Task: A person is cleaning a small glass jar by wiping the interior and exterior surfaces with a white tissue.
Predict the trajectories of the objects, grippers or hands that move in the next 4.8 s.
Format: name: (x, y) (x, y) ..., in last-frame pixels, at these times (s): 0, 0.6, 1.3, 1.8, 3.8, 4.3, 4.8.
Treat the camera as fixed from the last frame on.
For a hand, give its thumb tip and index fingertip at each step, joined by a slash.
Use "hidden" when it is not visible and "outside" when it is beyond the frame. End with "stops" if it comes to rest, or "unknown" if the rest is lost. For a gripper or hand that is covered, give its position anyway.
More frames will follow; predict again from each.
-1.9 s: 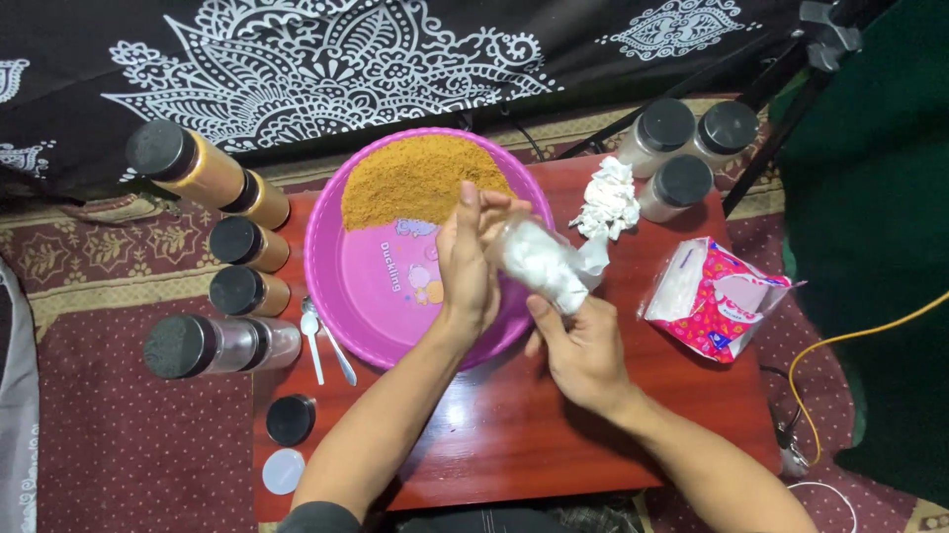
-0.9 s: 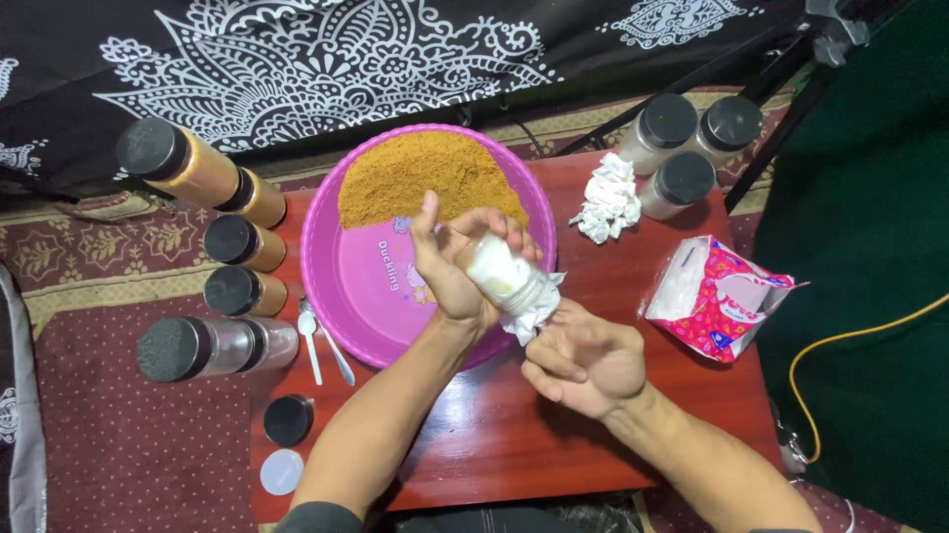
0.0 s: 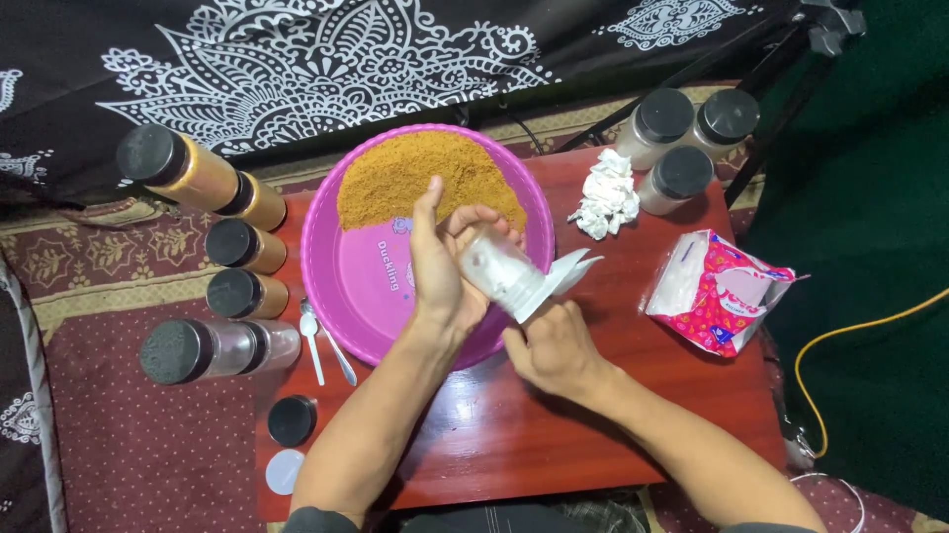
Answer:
small clear glass jar: (503, 272) (506, 300) (518, 273) (507, 283) (462, 233) (471, 231) (483, 236)
white wiping tissue: (531, 287) (515, 308) (545, 283) (520, 288) (490, 239) (499, 237) (510, 240)
left hand: (428, 186)/(486, 214) (400, 213)/(483, 267) (472, 191)/(530, 222) (441, 212)/(517, 242) (432, 183)/(467, 192) (444, 184)/(474, 192) (452, 188)/(485, 194)
right hand: (498, 327)/(521, 344) (556, 347)/(505, 309) (514, 307)/(546, 324) (515, 359)/(507, 329) outside outside/(936, 516) unknown

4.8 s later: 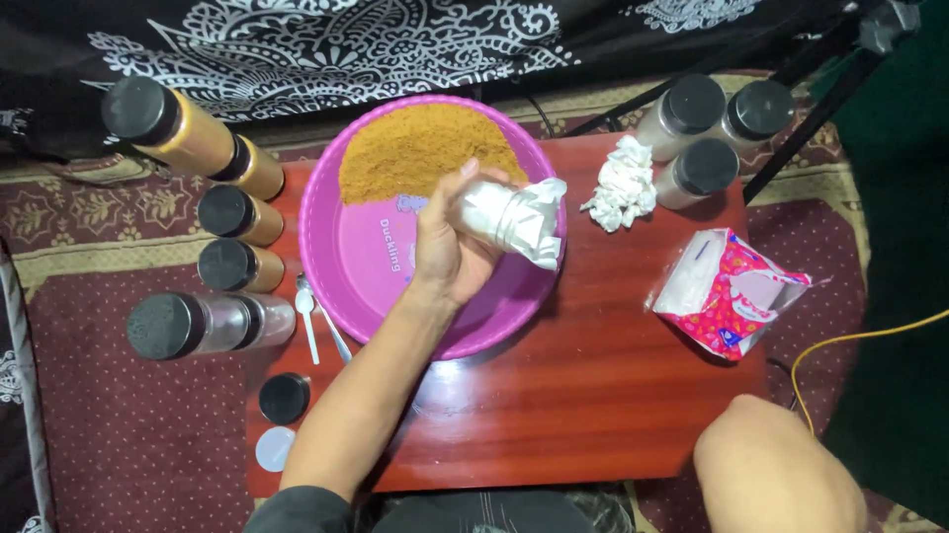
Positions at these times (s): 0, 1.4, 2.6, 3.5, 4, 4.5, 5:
small clear glass jar: (495, 213) (526, 244) (511, 254) (512, 249) (507, 265) (523, 248) (506, 250)
white wiping tissue: (523, 221) (537, 241) (508, 252) (534, 252) (511, 265) (519, 247) (535, 257)
left hand: (467, 159)/(501, 168) (532, 192)/(544, 210) (441, 188)/(507, 209) (457, 160)/(515, 189) (406, 175)/(490, 213) (471, 165)/(506, 196) (470, 165)/(485, 200)

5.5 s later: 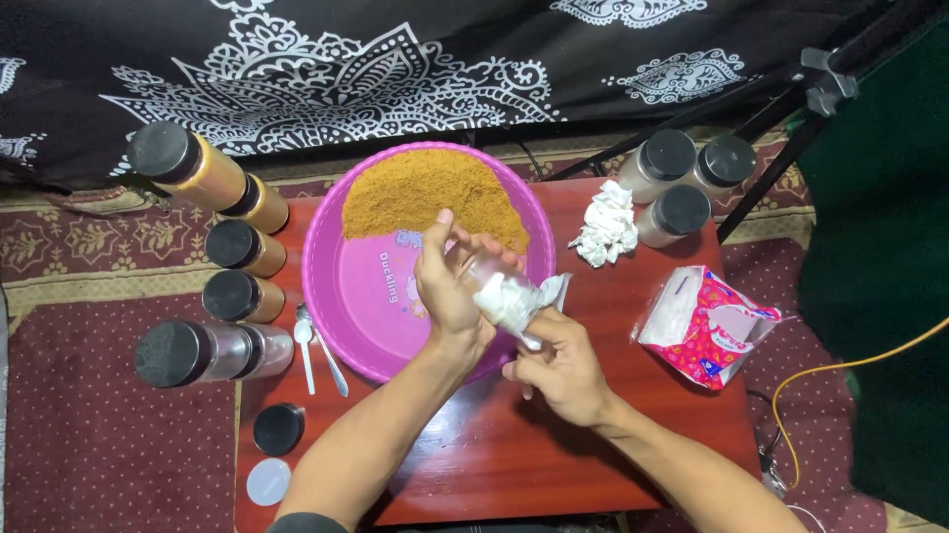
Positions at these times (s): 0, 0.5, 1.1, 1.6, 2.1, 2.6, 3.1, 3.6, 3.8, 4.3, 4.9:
small clear glass jar: (500, 292) (514, 293) (511, 280) (512, 297) (537, 271) (501, 272) (502, 290) (524, 264) (500, 269) (492, 279) (529, 264)
white wiping tissue: (515, 302) (530, 308) (537, 297) (527, 308) (557, 290) (530, 290) (516, 304) (557, 281) (544, 291) (514, 302) (560, 281)
left hand: (441, 216)/(464, 242) (470, 237)/(478, 243) (469, 206)/(488, 231) (429, 220)/(472, 245) (494, 205)/(514, 219) (452, 199)/(484, 228) (428, 223)/(484, 248) (479, 202)/(513, 214) (464, 203)/(484, 223) (420, 226)/(480, 241) (484, 210)/(523, 222)
right hand: (512, 369)/(496, 323) (534, 338)/(513, 304) (513, 317)/(516, 314) (529, 356)/(510, 313) (531, 310)/(524, 303) (514, 318)/(516, 321) (521, 348)/(499, 314) (528, 301)/(529, 298) (512, 318)/(522, 315) (523, 400)/(497, 304) (535, 295)/(532, 318)

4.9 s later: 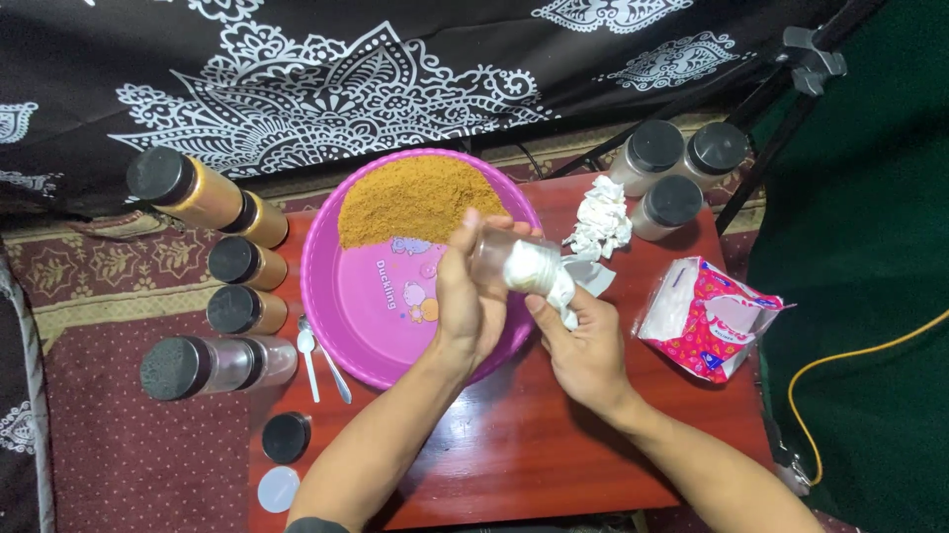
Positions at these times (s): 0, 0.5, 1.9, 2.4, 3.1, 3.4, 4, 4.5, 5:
small clear glass jar: (516, 262) (490, 284) (497, 292) (511, 302) (505, 285) (504, 298) (494, 329) (495, 341) (500, 305)
white wiping tissue: (549, 277) (507, 293) (519, 298) (515, 307) (525, 292) (507, 300) (510, 330) (519, 337) (522, 306)
left hand: (468, 210)/(508, 220) (410, 227)/(485, 241) (431, 212)/(490, 236) (466, 234)/(508, 252) (447, 211)/(500, 240) (433, 221)/(507, 249) (463, 287)/(515, 311) (478, 305)/(523, 313) (425, 226)/(502, 247)
right hand: (524, 292)/(523, 315) (492, 381)/(481, 327) (501, 365)/(500, 352) (523, 332)/(505, 345) (506, 351)/(513, 351) (521, 392)/(483, 330) (560, 375)/(530, 339) (535, 379)/(522, 331) (505, 344)/(496, 337)

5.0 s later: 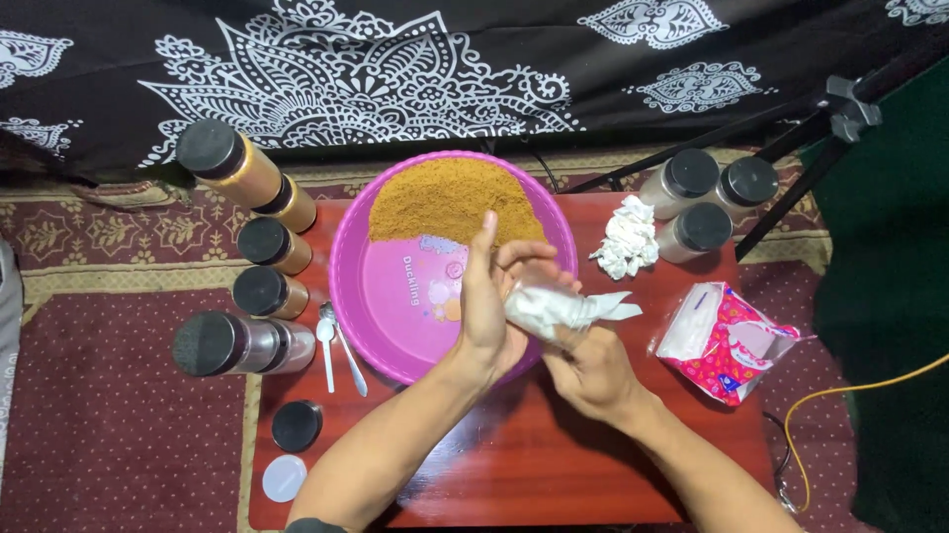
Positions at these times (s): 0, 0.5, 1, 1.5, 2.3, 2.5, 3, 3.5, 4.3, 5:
small clear glass jar: (544, 306) (544, 322) (576, 292) (551, 301) (593, 278) (573, 287) (555, 306) (545, 305) (546, 303) (531, 295)
white wiping tissue: (559, 309) (541, 321) (578, 296) (562, 308) (599, 284) (576, 300) (553, 311) (550, 307) (565, 316) (560, 327)
left hand: (478, 221)/(549, 250) (444, 245)/(524, 267) (528, 226)/(550, 235) (499, 216)/(539, 251) (537, 228)/(562, 228) (543, 224)/(581, 240) (486, 231)/(547, 261) (490, 238)/(544, 260) (496, 230)/(544, 250) (490, 224)/(535, 246)
right hand: (539, 346)/(531, 338) (536, 395)/(518, 347) (573, 322)/(549, 325) (531, 357)/(538, 342) (570, 320)/(561, 328) (560, 337)/(549, 315) (552, 392)/(518, 331) (549, 379)/(523, 309) (530, 329)/(541, 322) (523, 354)/(536, 344)

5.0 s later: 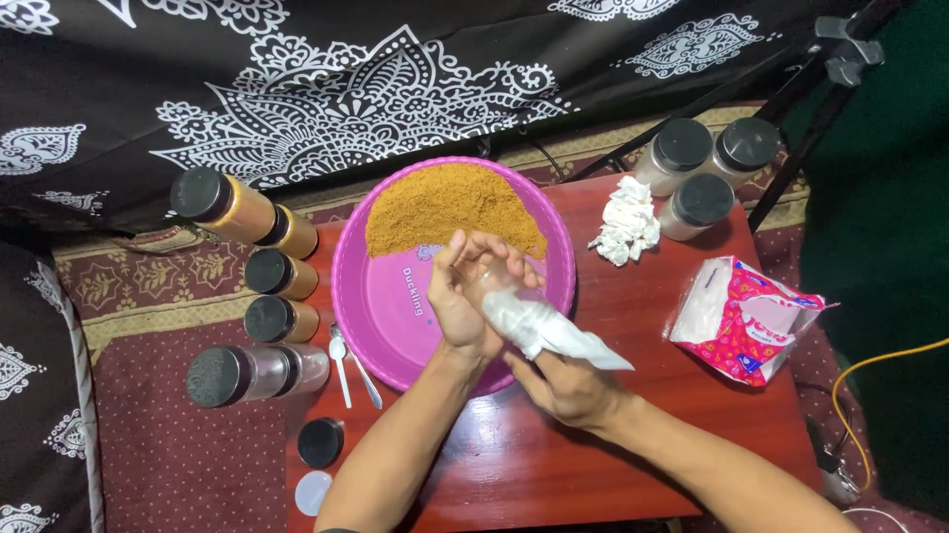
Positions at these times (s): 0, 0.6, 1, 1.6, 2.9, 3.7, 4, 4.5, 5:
small clear glass jar: (503, 299) (513, 297) (516, 296) (516, 296) (509, 304) (511, 310) (505, 314) (540, 283) (508, 304)
white wiping tissue: (541, 327) (528, 303) (534, 307) (533, 306) (523, 312) (514, 310) (508, 313) (547, 286) (526, 305)
left hand: (452, 234)/(501, 249) (476, 226)/(512, 245) (476, 230)/(509, 247) (478, 230)/(513, 249) (469, 238)/(512, 254) (464, 246)/(510, 256) (448, 263)/(504, 266) (471, 232)/(532, 236) (411, 235)/(481, 250)
right hand: (505, 358)/(519, 347) (494, 371)/(506, 306) (493, 357)/(512, 290) (498, 347)/(507, 315) (486, 415)/(492, 307) (501, 399)/(492, 320) (505, 424)/(485, 327) (551, 307)/(522, 332) (530, 361)/(503, 322)

